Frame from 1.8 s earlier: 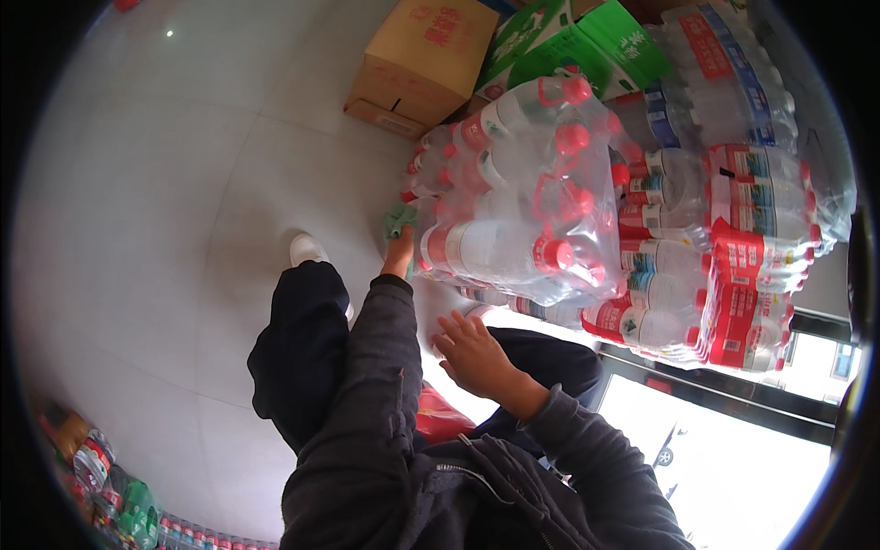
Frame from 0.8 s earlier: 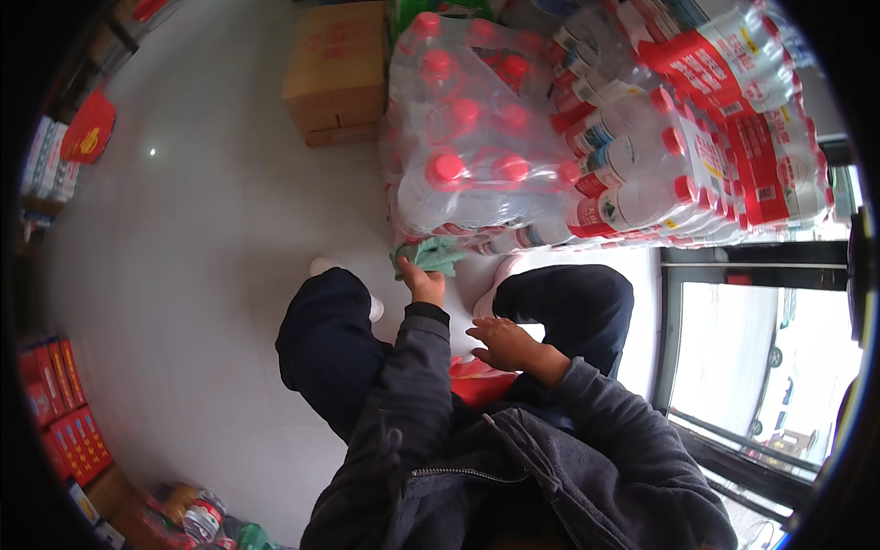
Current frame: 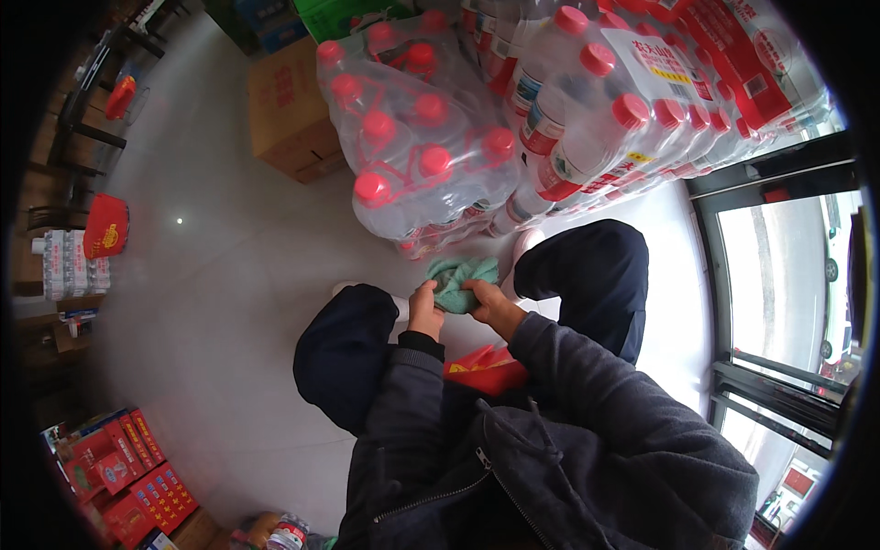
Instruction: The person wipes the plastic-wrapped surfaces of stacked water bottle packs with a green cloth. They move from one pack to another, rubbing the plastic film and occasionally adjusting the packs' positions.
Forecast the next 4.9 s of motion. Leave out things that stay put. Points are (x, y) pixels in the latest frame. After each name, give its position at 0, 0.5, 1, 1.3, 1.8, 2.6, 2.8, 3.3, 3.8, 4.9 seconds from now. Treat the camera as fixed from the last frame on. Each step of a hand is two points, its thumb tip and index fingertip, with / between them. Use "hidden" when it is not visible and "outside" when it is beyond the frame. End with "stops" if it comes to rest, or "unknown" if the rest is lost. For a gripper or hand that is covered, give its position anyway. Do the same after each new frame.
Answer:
green cloth: (458, 283) (468, 252) hidden hidden hidden (449, 259) (464, 250) (463, 274) (435, 269) (439, 254)
left hand: (432, 278)/(436, 276) (434, 263)/(426, 250) (473, 276)/(467, 245) (472, 289)/(468, 255) (476, 283)/(477, 272) (473, 280)/(471, 254) (473, 285)/(474, 257) (465, 298)/(474, 290) (456, 280)/(453, 275) (455, 287)/(459, 266)
right hand: (459, 282)/(458, 280) (471, 249)/(470, 246) (485, 224)/(473, 222) (487, 230)/(473, 230) (484, 237)/(472, 236) (484, 228)/(470, 230) (478, 232)/(469, 233) (469, 275)/(467, 273) (458, 261)/(452, 261) (455, 248)/(447, 244)

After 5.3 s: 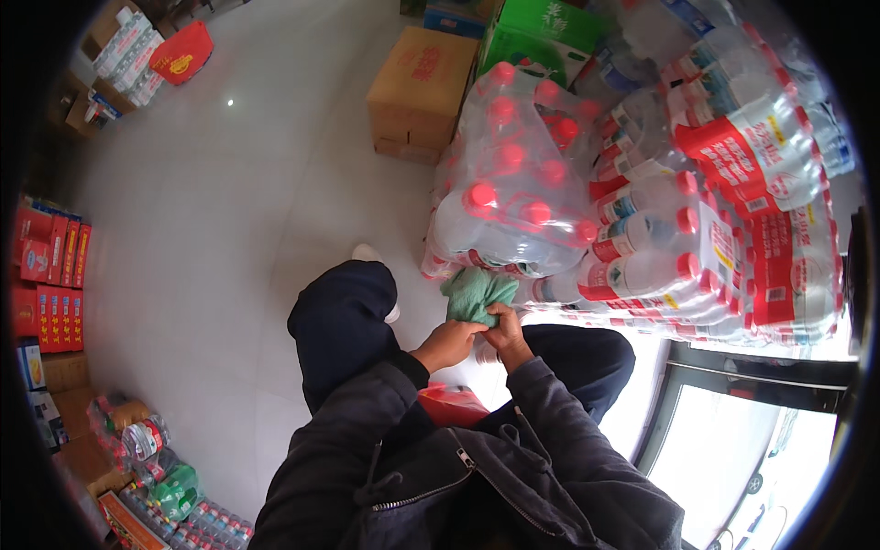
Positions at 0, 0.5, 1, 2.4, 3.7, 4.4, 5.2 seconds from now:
green cloth: (476, 294) (504, 303) (498, 288) (512, 55) (497, 96) (523, 80) (538, 101)
left hand: (471, 335)/(485, 326) (452, 280)/(456, 266) (438, 273)/(502, 276) (498, 232)/(493, 168) (463, 101)/(440, 71) (509, 56)/(515, 91) (553, 113)/(549, 116)
right hand: (488, 308)/(480, 297) (522, 329)/(505, 291) (530, 304)/(509, 272) (537, 52)/(529, 50) (508, 100)/(501, 88) (528, 85)/(514, 92) (555, 125)/(590, 129)

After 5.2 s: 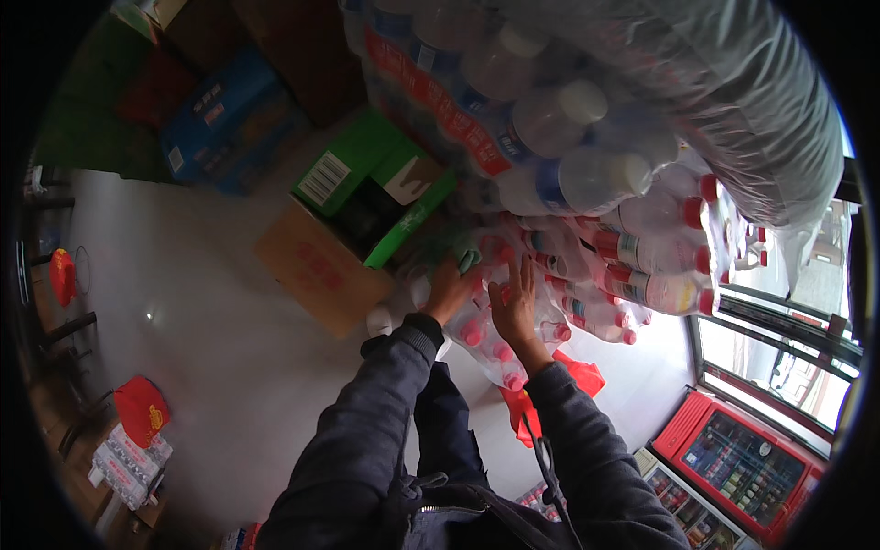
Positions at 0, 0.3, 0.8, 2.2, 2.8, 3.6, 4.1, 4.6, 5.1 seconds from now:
green cloth: (451, 253) (467, 245) (466, 243) (453, 246) (444, 252) (425, 284) (427, 277) (435, 269) (435, 267)
left hand: (478, 267)/(468, 254) (500, 267)/(491, 247) (496, 262)/(494, 250) (434, 227)/(452, 222) (439, 250)/(436, 236) (440, 305)/(424, 284) (440, 286)/(437, 271) (439, 276)/(436, 273) (438, 270)/(436, 269)

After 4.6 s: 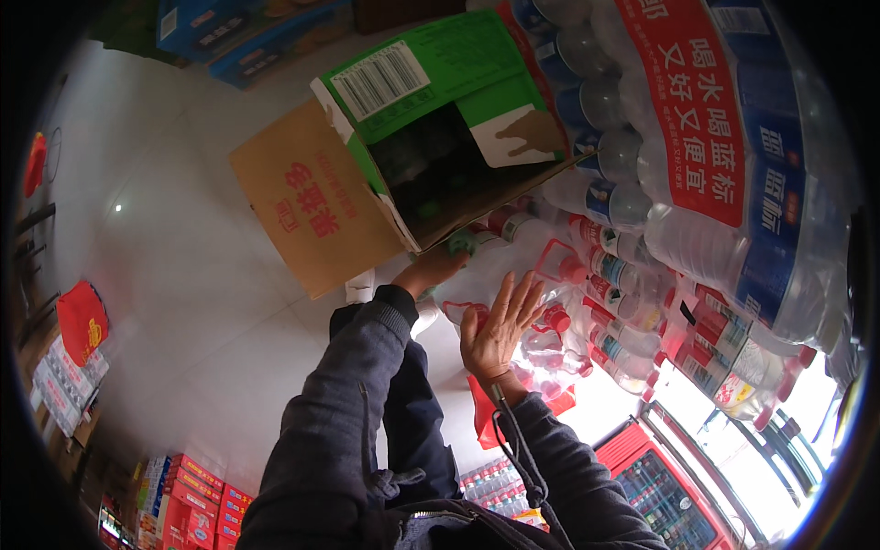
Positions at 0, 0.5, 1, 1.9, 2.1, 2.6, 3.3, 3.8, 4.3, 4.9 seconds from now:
green cloth: (459, 246) (457, 241) (442, 241) (471, 309) (549, 313) (745, 451) (722, 494) (742, 503) (760, 480) (800, 383)
left hand: (464, 257)/(456, 249) (463, 248)/(456, 244) (429, 234)/(432, 237) (448, 300)/(468, 279) (536, 299)/(549, 245) (805, 458)/(788, 395) (751, 502)/(753, 465) (740, 533)/(767, 494) (740, 492)/(768, 456) (802, 383)/(821, 350)

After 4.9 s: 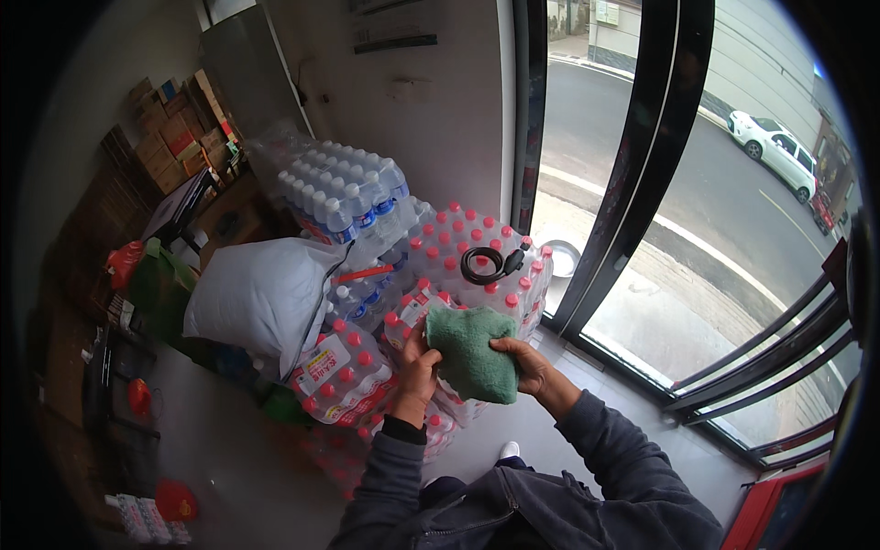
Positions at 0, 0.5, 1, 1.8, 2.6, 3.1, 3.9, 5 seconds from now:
green cloth: (472, 352) (477, 265) (433, 186) (343, 189) (342, 192) (335, 188) (318, 184) (302, 177)
left hand: (438, 356)/(431, 314) (416, 290)/(410, 274) (376, 247)/(343, 221) (330, 220)/(305, 213) (345, 217)/(313, 215) (310, 211)/(295, 214) (321, 209)/(298, 202) (330, 203)/(318, 199)
right hand: (490, 342)/(473, 339) (489, 251)/(471, 250) (439, 166)/(427, 169) (335, 218)/(323, 197) (337, 215)/(324, 203) (323, 209)/(315, 196) (307, 200)/(301, 192) (287, 193)/(284, 184)

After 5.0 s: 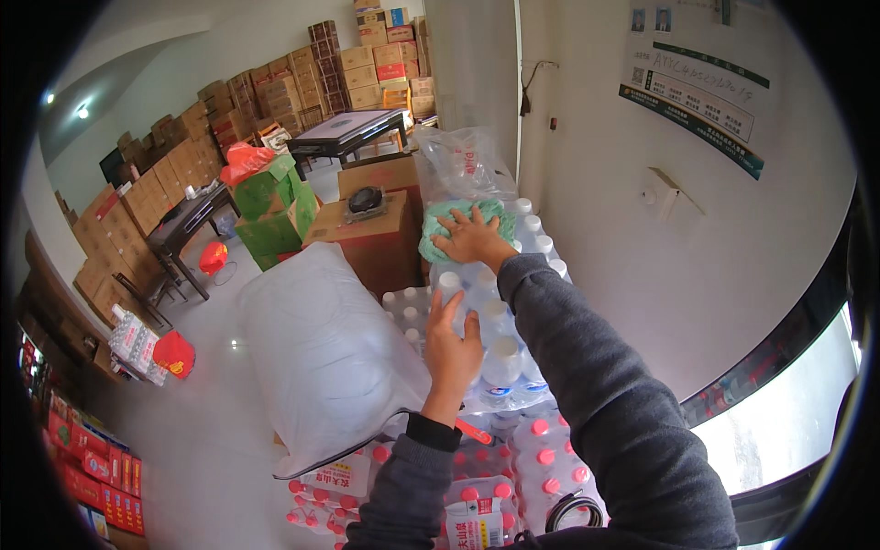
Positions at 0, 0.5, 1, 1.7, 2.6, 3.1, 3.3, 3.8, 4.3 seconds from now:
green cloth: (466, 227) (465, 221) (467, 218) hidden (509, 239) (518, 259) (521, 266) (526, 285) (534, 312)

